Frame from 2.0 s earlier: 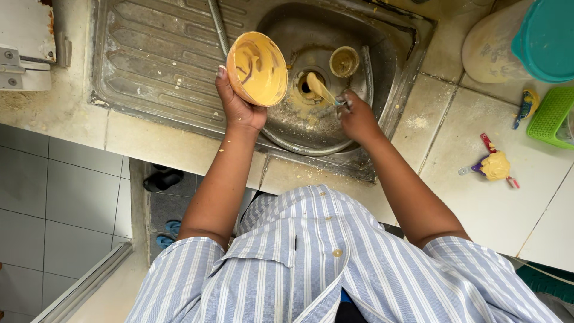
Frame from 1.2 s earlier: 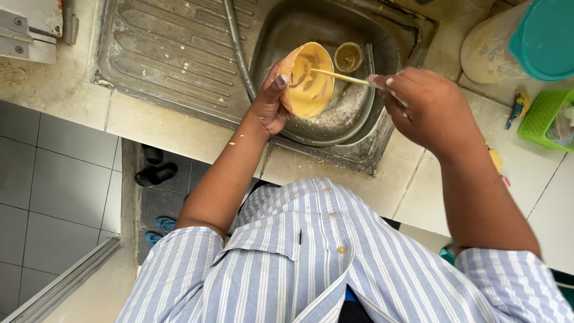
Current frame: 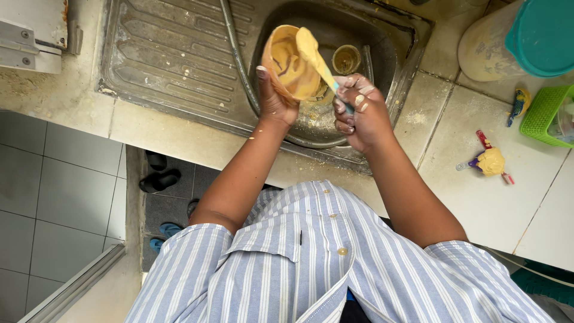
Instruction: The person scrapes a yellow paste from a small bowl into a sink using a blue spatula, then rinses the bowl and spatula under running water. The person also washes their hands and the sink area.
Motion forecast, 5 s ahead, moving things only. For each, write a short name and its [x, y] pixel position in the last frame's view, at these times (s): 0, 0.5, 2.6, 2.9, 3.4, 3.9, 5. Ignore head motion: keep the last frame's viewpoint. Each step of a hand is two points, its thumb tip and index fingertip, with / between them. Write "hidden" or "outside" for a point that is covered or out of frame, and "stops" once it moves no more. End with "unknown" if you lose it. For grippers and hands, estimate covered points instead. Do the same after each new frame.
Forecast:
small orange bowl: [292, 63] [221, 66] [270, 89] [268, 94] [269, 100] [278, 93] [286, 85]
blue-handled spatula: [325, 72] [317, 95] hidden [352, 84] [362, 91] [344, 77] [360, 90]
left hand: [259, 75]/[276, 50] [184, 83]/[206, 56] [231, 99]/[264, 72] [237, 105]/[264, 77] [232, 108]/[268, 83] [253, 88]/[274, 76] [267, 80]/[280, 56]
right hand: [343, 92]/[342, 85] [327, 114]/[321, 101] outside [364, 96]/[360, 104] [376, 106]/[373, 107] [366, 96]/[361, 91] [375, 92]/[375, 94]

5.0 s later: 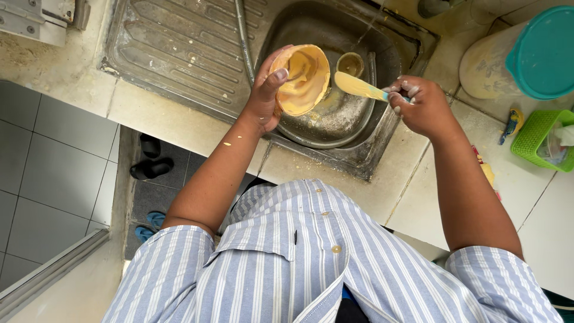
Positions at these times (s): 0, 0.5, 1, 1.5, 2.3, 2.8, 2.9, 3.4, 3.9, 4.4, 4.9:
small orange bowl: [300, 80] [322, 86] [327, 97] [334, 82] [334, 56] [325, 57] [326, 58] [306, 71] [314, 88] [318, 74] [269, 70]
blue-handled spatula: [372, 92] [343, 90] [347, 85] [351, 57] [367, 49] [325, 100] [321, 96] [363, 89] [339, 100] [321, 115] [361, 91]
left hand: [282, 73]/[295, 51] [293, 47]/[334, 67] [312, 58]/[343, 79] [319, 68]/[339, 53] [313, 75]/[313, 14] [301, 89]/[295, 25] [295, 87]/[295, 25] [263, 54]/[301, 39] [264, 57]/[291, 51] [272, 61]/[292, 53] [234, 68]/[261, 47]
right hand: [387, 95]/[387, 97] [394, 89]/[371, 75] [387, 87]/[363, 74] [404, 64]/[384, 48] [398, 88]/[388, 65] [334, 115]/[333, 109] [334, 113]/[333, 106] [385, 109]/[379, 101] [356, 131]/[358, 120] [330, 131]/[332, 124] [371, 113]/[367, 101]

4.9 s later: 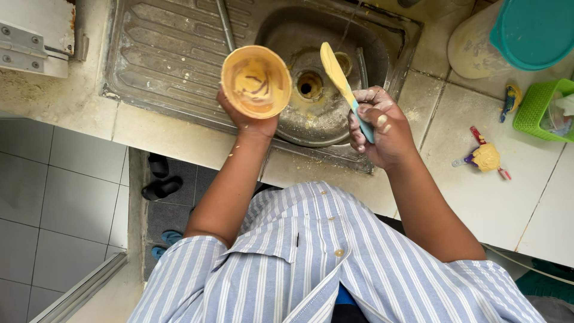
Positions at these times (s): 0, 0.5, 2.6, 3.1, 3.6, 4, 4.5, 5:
small orange bowl: [257, 82] [235, 103] [295, 53] [300, 48] [307, 53] [343, 39] [378, 25] [373, 20]
blue-handled spatula: [346, 92] [313, 94] hidden hidden [328, 56] [365, 53] [408, 29] [385, 3]
left hand: [222, 84]/[247, 60] [197, 119]/[225, 85] [276, 59]/[273, 47] [282, 58]/[278, 45] [293, 56]/[290, 47] [321, 37]/[327, 25] [352, 35]/[356, 26] outside/[348, 3]
right hand: [357, 112]/[353, 102] [324, 113]/[320, 104] unknown

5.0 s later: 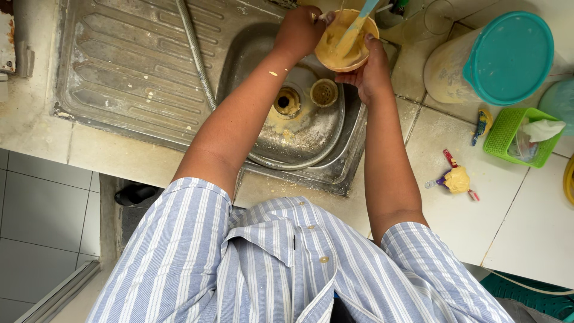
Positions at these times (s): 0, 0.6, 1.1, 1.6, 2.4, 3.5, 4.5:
small orange bowl: [346, 40] [320, 57] [296, 80] [295, 104] [293, 101] [293, 82] [289, 78]
blue-handled spatula: [357, 25] [323, 55] [334, 27] [325, 43] [346, 58] [338, 48] [337, 57]
left hand: [330, 19]/[322, 23] [313, 31]/[324, 43] [284, 80]/[280, 72] [283, 95]/[270, 88] [280, 94]/[276, 87] [269, 79]/[268, 66] [266, 77]/[265, 66]
right hand: [371, 35]/[349, 38] [334, 50]/[335, 43] [334, 35]/[332, 34] [323, 36]/[331, 45] [323, 51]/[328, 48] [329, 38]/[337, 53] [328, 42]/[320, 29]

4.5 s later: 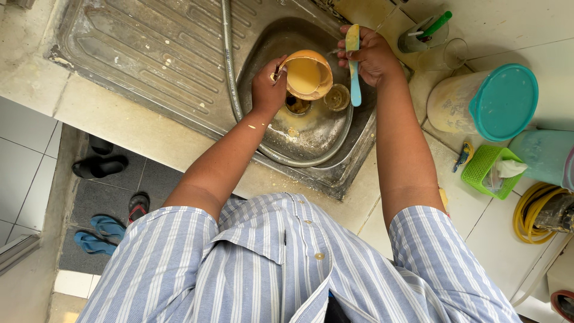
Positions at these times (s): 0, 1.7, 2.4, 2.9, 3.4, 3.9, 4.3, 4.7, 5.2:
small orange bowl: [306, 74] [311, 72] [317, 84] [324, 87] [279, 67] [279, 67] [276, 62] stops
blue-handled spatula: [354, 66] hidden hidden hidden hidden [444, 38] stops
left hand: [284, 68]/[285, 57] [287, 68]/[288, 59] [295, 87]/[299, 73] [302, 93]/[304, 74] [262, 66]/[265, 65] [263, 60]/[264, 65] stops

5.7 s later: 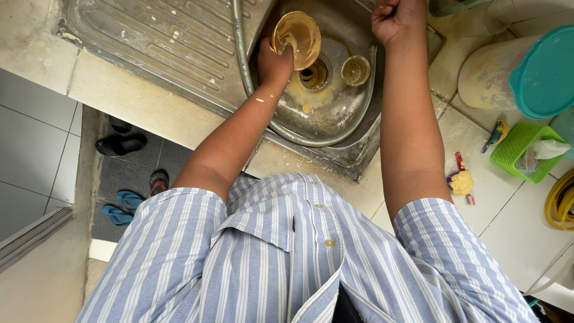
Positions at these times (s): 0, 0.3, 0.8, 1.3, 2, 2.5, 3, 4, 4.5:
left hand: [290, 47]/[275, 42] [290, 65]/[259, 51] outside outside outside outside outside [413, 3]/outside [390, 47]/outside
right hand: outside outside [396, 1]/outside outside outside outside outside outside outside

